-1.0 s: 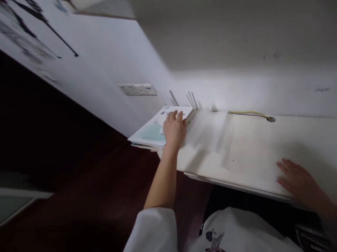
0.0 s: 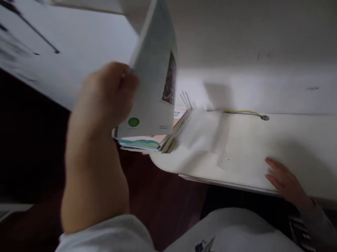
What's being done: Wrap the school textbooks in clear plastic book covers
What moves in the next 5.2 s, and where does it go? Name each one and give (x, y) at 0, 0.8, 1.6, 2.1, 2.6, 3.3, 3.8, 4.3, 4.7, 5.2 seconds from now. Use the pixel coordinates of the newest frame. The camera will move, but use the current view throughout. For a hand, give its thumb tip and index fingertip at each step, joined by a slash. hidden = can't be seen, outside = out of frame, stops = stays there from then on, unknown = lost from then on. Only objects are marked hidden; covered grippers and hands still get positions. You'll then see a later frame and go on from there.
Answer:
white and teal calligraphy textbook: (152, 83) (236, 146) (242, 145) (242, 145) (243, 143) (252, 143) (253, 145) (255, 145) (259, 146) (263, 148)
left hand: (144, 83)/(144, 79) (217, 140)/(220, 139) (225, 143)/(225, 142) (224, 156)/(217, 151) (241, 163)/(236, 145) (286, 172)/(294, 166) (284, 175)/(291, 171) (283, 175)/(291, 171) (292, 178)/(300, 175) (300, 188)/(305, 186)
right hand: (268, 176)/(265, 161) (257, 158)/(256, 149) (257, 158)/(256, 156) (253, 173)/(257, 159) (252, 173)/(255, 161) (296, 168)/(297, 160) (308, 170)/(304, 162) (305, 171)/(299, 162) (309, 171)/(301, 161) (307, 170)/(305, 161)

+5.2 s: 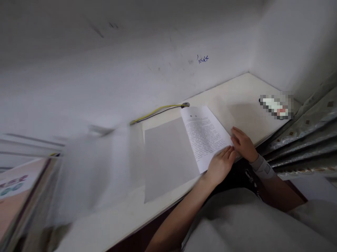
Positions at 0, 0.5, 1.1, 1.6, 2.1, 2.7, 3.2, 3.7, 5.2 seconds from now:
left hand: (232, 157)/(235, 153) (231, 156)/(238, 153) (206, 109)/(203, 106) (205, 103)/(203, 107) (203, 111)/(202, 111) (205, 115)/(202, 109) (217, 131)/(212, 121) (202, 154)/(191, 137) (216, 164)/(215, 146)
right hand: (232, 137)/(229, 130) (230, 141)/(227, 134) (230, 141)/(227, 136) (229, 142)/(227, 136) (229, 142)/(227, 137) (228, 142)/(226, 135) (227, 143)/(227, 135) (230, 135)/(232, 124) (232, 136)/(230, 128)

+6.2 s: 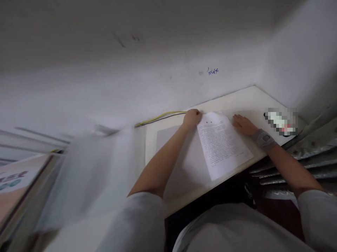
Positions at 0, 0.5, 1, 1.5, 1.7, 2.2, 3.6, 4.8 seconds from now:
white and teal calligraphy textbook: (203, 152) (203, 152) (203, 153) (205, 152) (204, 152) (206, 150) (212, 146) (208, 152)
left hand: (200, 114)/(200, 116) (208, 115)/(205, 118) (215, 117)/(214, 117) (216, 117)/(215, 117) (215, 116)/(214, 117) (215, 114)/(212, 116) (159, 171)/(164, 159) (172, 171)/(163, 160)
right hand: (232, 123)/(232, 117) (230, 125)/(228, 118) (229, 125)/(228, 117) (228, 126)/(228, 115) (228, 125)/(229, 114) (228, 126)/(229, 114) (218, 152)/(212, 144) (212, 158)/(207, 150)

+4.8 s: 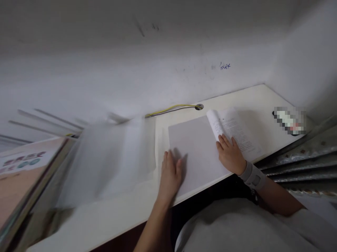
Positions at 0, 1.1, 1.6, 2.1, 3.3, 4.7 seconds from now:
white and teal calligraphy textbook: (216, 146) (214, 144) (214, 144) (216, 146) (227, 140) (227, 142)
left hand: (181, 161)/(172, 150) (171, 162)/(169, 155) (176, 153)/(173, 158) unknown
right hand: (220, 151)/(215, 144) (209, 143)/(207, 130) (209, 152)/(209, 142) (225, 131)/(218, 124) (230, 168)/(225, 139) (234, 167)/(229, 137)

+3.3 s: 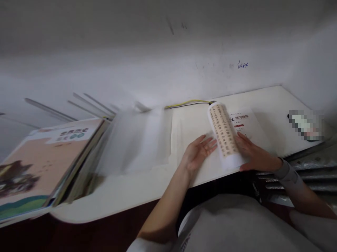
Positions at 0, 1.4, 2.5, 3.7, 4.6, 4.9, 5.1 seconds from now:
white and teal calligraphy textbook: (238, 137) (237, 139) (233, 140) (231, 141) stops
left hand: (204, 137)/(207, 137) (225, 152)/(222, 142) (201, 159)/(198, 150) (205, 162)/(199, 150) (231, 168)/(234, 155) (226, 166)/(230, 154) (224, 167)/(227, 154)
right hand: (238, 164)/(236, 136) (243, 163)/(241, 134) (218, 173)/(208, 168) (201, 119)/(203, 113) (214, 123)/(212, 112) stops

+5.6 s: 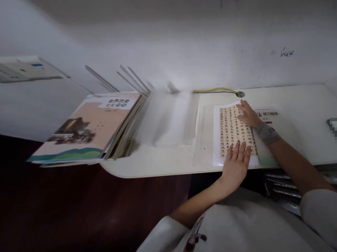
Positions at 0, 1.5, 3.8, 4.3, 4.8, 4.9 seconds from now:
white and teal calligraphy textbook: (252, 135) (249, 136) (274, 133) (255, 132) (236, 137) (236, 137)
clear plastic book cover: (247, 135) (247, 135) (273, 135) (254, 133) (235, 138) (234, 138)
left hand: (244, 160)/(249, 148) (243, 164)/(246, 152) (238, 123)/(233, 111) (232, 126)/(232, 118) (210, 110)/(208, 115) (211, 110)/(209, 112)
right hand: (237, 116)/(235, 105) (233, 119)/(232, 106) (333, 124)/(308, 122) (282, 134)/(282, 123) (266, 112)/(265, 109) (266, 112)/(265, 110)

